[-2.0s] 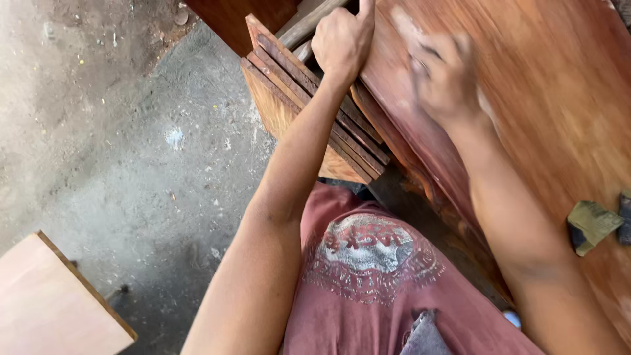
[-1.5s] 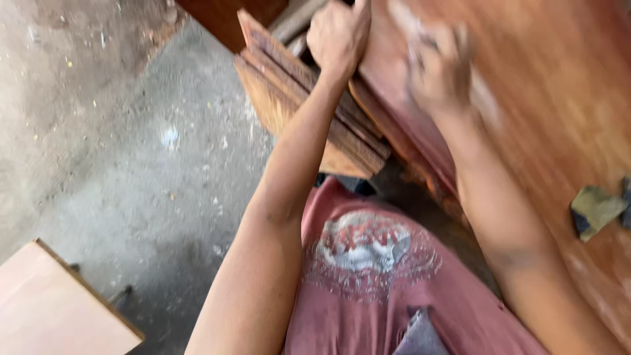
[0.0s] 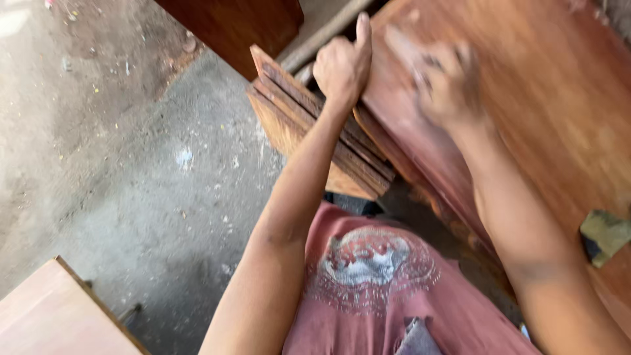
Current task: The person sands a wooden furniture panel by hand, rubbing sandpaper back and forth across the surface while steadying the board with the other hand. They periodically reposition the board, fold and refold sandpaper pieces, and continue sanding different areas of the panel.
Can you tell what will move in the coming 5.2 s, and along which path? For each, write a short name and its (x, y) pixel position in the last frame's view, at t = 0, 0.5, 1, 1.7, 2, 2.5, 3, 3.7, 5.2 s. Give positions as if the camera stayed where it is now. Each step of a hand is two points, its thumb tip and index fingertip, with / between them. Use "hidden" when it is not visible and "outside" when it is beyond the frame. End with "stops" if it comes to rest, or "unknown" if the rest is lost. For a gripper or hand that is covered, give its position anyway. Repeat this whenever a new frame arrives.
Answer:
small folded dark sandpaper: (424, 65) (408, 48) (436, 93) (410, 38) (402, 33) (423, 43) (419, 32) (427, 46) (389, 30)
large reddish wooden panel: (527, 133) (534, 148) (530, 135) (537, 142) (534, 148) (535, 144) (538, 144) (536, 137) (526, 143)
left hand: (366, 14)/(351, 54) (365, 21)/(352, 61) (365, 27)/(356, 68) (365, 28)/(352, 66) (362, 27)/(347, 62) (361, 33)/(352, 76) (364, 31)/(351, 67) (365, 31)/(352, 67) (361, 27)/(346, 63)
right hand: (416, 70)/(416, 65) (413, 68)/(414, 61) (420, 90)/(418, 85) (409, 50)/(405, 47) (405, 55)/(410, 54) (415, 44)/(411, 44) (418, 49)/(410, 41) (424, 52)/(413, 50) (399, 43)/(392, 39)

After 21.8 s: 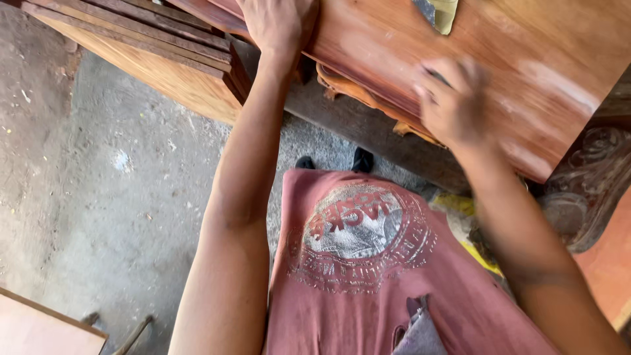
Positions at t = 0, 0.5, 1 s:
small folded dark sandpaper: (436, 77) (391, 23) (441, 63)
right hand: (416, 79)/(415, 70) (396, 51)/(392, 41) (421, 74)/(418, 63)

